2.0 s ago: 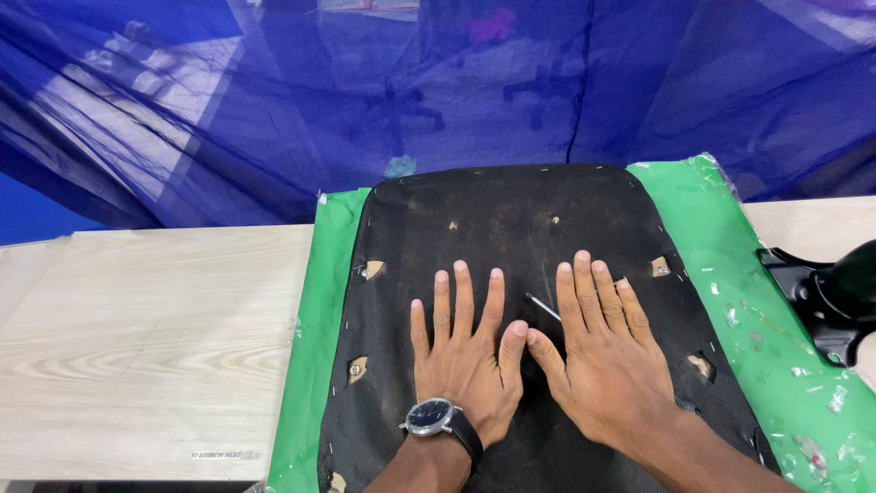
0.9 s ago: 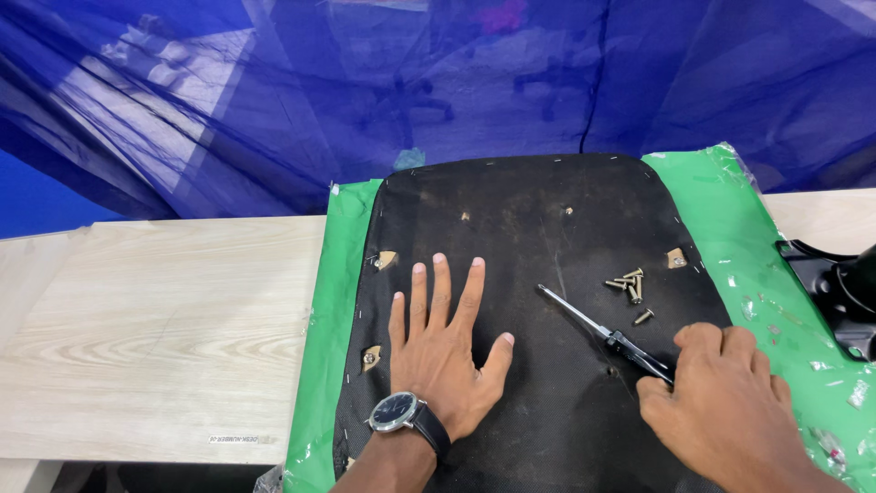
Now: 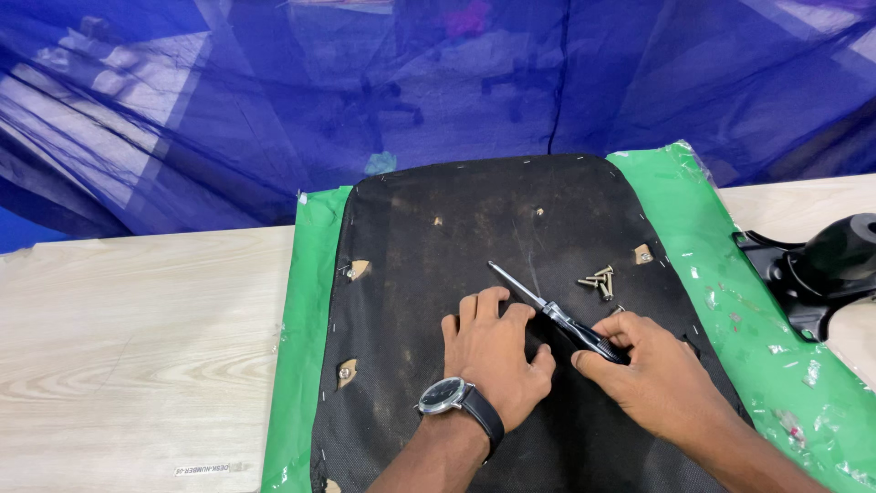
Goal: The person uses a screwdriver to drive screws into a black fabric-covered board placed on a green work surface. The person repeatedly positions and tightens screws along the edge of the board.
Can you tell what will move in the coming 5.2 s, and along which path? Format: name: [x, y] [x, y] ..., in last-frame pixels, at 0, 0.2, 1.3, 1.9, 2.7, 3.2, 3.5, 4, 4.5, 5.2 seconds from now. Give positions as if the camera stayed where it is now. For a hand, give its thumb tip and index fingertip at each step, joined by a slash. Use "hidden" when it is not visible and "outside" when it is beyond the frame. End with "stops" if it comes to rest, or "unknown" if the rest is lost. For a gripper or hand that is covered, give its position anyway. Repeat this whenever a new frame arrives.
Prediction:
black-handled screwdriver: [564, 320] [556, 319] [636, 246] [638, 269] [628, 264] [629, 261] [625, 264] [634, 263] [642, 264] [646, 273]
metal screw: hidden hidden hidden hidden hidden [601, 267] [607, 269] [615, 259] [642, 293] [672, 320]
left hand: [545, 357]/[523, 320] [544, 356]/[524, 313] [579, 316]/[555, 260] [544, 341]/[524, 277] [598, 295]/[587, 264] [604, 279]/[586, 282] [610, 275]/[596, 278] [615, 268]/[606, 247] [653, 305]/[641, 294] [677, 334]/[678, 332]
right hand: [575, 359]/[597, 350] [566, 364]/[593, 356] [663, 260]/[662, 269] [658, 293]/[678, 294] [643, 292]/[659, 276] [647, 286]/[664, 280] [640, 287]/[662, 283] [647, 289]/[665, 283] [659, 285]/[667, 282] [670, 294]/[678, 291]

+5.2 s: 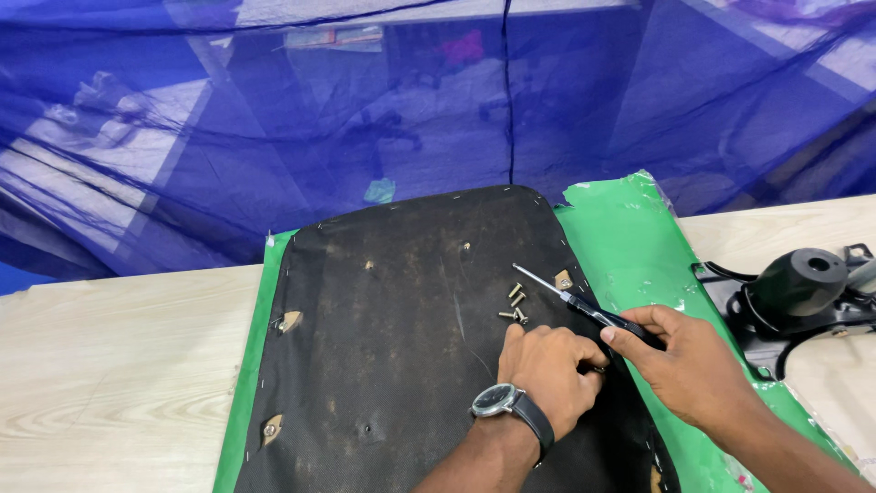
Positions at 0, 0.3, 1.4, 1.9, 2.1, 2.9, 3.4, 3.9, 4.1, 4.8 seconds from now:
black-handled screwdriver: [586, 307] [601, 300] [629, 261] [641, 285] [641, 284] [637, 297] [638, 306] [649, 308] [642, 315] [648, 317]
metal screw: [595, 361] [606, 373] [602, 373] [603, 371] [602, 370] [603, 375] [615, 386] [615, 382] hidden hidden
left hand: [598, 376]/[604, 373] [611, 384]/[593, 373] [603, 382]/[597, 380] [604, 385]/[594, 376] [603, 385]/[595, 364] [608, 387]/[599, 376] [619, 375]/[614, 370] [626, 365]/[613, 334] [641, 360]/[616, 356] [645, 372]/[614, 365]
right hand: [604, 331]/[623, 325] [617, 315]/[638, 306] [648, 217]/[662, 202] [641, 246]/[660, 223] [645, 245]/[664, 219] [618, 265]/[661, 232] [619, 268]/[599, 236] [650, 263]/[683, 267] [698, 294]/[635, 253] [653, 281]/[707, 266]

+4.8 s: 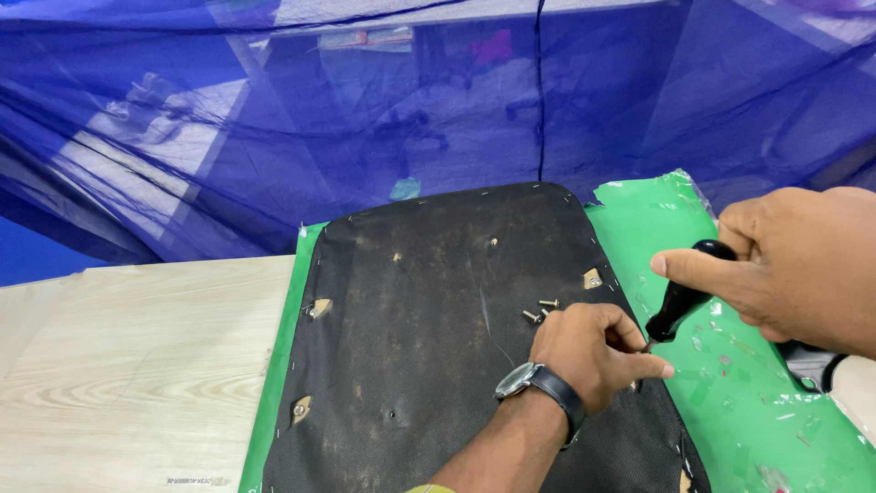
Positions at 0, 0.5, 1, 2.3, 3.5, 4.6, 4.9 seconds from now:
left hand: [665, 372]/[633, 364] [651, 363]/[645, 367] [654, 364]/[649, 355] [660, 363]/[641, 351] [657, 356]/[651, 347] [645, 361]/[638, 342] [667, 364]/[637, 350]
right hand: [676, 280]/[733, 266] [686, 292]/[674, 262] [667, 297]/[667, 266] [686, 272]/[671, 242] [639, 297]/[617, 238] [703, 277]/[706, 261] [648, 241]/[753, 301]

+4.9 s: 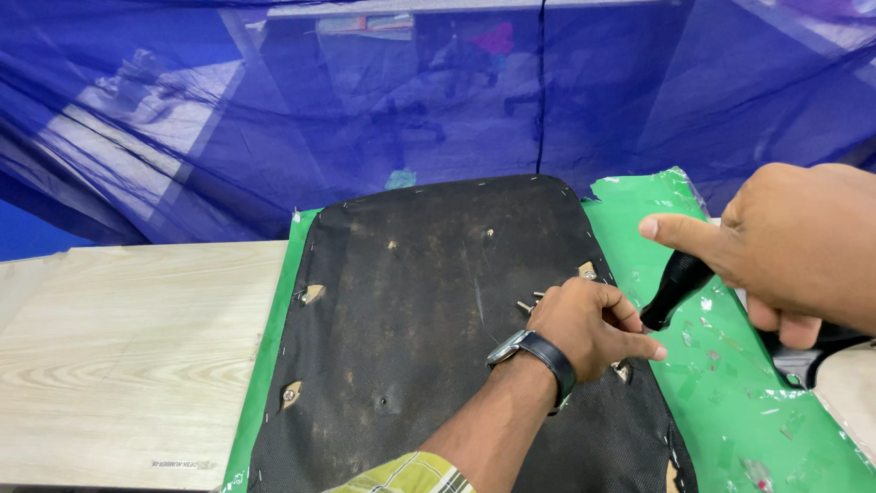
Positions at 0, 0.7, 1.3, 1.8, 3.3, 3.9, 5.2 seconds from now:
black-handled screwdriver: [664, 304] [646, 299] [660, 311] [653, 301] [668, 305] [656, 302] [665, 304]
left hand: [663, 355]/[634, 341] [647, 357]/[625, 342] [645, 351]/[640, 346] [656, 354]/[630, 346] [655, 350]/[627, 347] [646, 350]/[640, 340] [648, 345]/[647, 343]
right hand: [650, 233]/[751, 295] [655, 264]/[662, 239] [666, 270]/[644, 228] [661, 255]/[662, 232] [667, 276]/[709, 270] [676, 277]/[678, 257] [691, 276]/[661, 238]

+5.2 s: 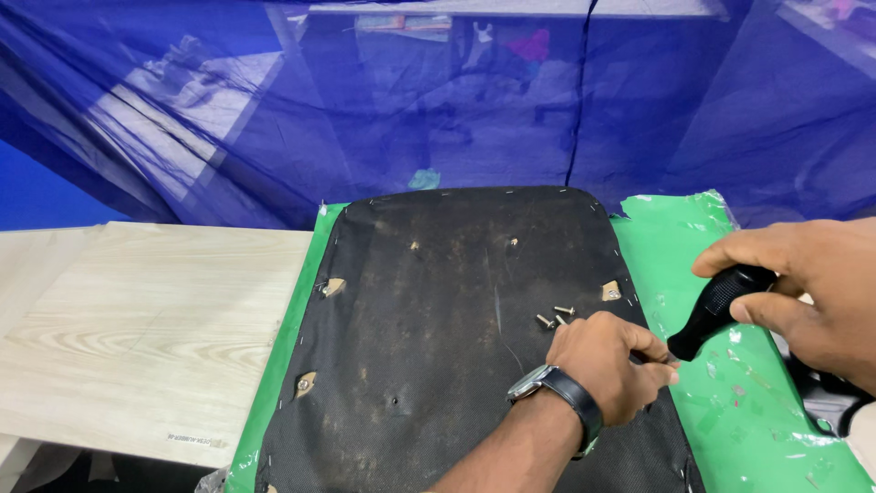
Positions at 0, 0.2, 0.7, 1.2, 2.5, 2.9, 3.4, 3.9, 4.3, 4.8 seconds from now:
black-handled screwdriver: [694, 334] [702, 338] [706, 338] [688, 336] [669, 335] [692, 331] [702, 334] [677, 325] stops
left hand: [673, 376]/[672, 373] [694, 387]/[661, 376] [679, 374]/[674, 363] [683, 379]/[662, 371] [667, 377]/[661, 371] [671, 369]/[667, 367] [679, 376]/[659, 372] [665, 376]/[654, 371] [665, 378]/[653, 378] [677, 379]/[647, 372]
right hand: [725, 308]/[695, 265] [718, 305]/[725, 281] [719, 310]/[703, 252] [695, 293]/[747, 301] [682, 321]/[724, 315] [689, 305]/[684, 254] [723, 306]/[697, 277] [673, 295]/[726, 308] [660, 287]/[678, 258] [667, 292]/[722, 293]

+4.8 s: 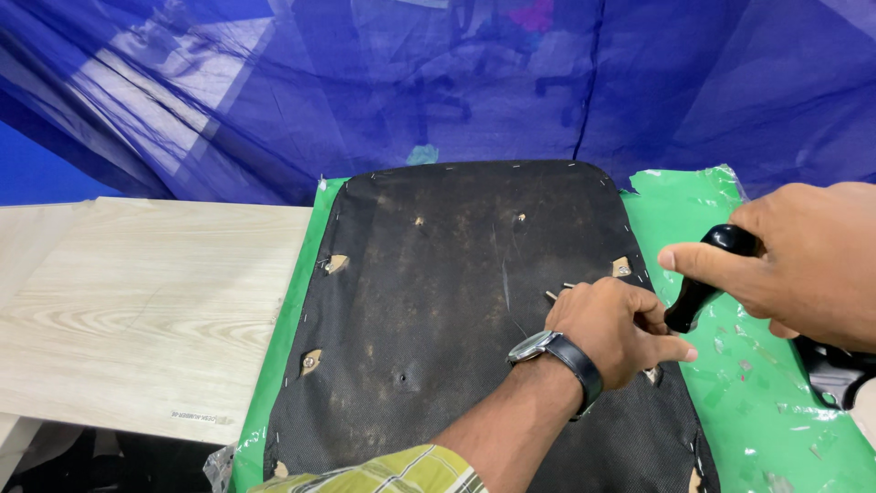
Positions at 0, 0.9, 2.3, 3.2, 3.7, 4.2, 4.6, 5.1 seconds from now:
black-handled screwdriver: [686, 308] [711, 312] [697, 312] [707, 309] [708, 319] stops
left hand: [686, 357]/[655, 351] [692, 358]/[679, 348] [690, 359]/[662, 352] [700, 370]/[663, 349] [681, 365]/[675, 356] [648, 379]/[645, 353] [675, 362]/[660, 356] [658, 367]/[663, 357]
right hand: [677, 271]/[734, 271] [714, 257]/[772, 273] [698, 255]/[770, 278] [722, 264]/[777, 272] [753, 320]/[743, 282] [723, 308]/[756, 293] [695, 280]/[773, 315] [747, 320]/[723, 287]

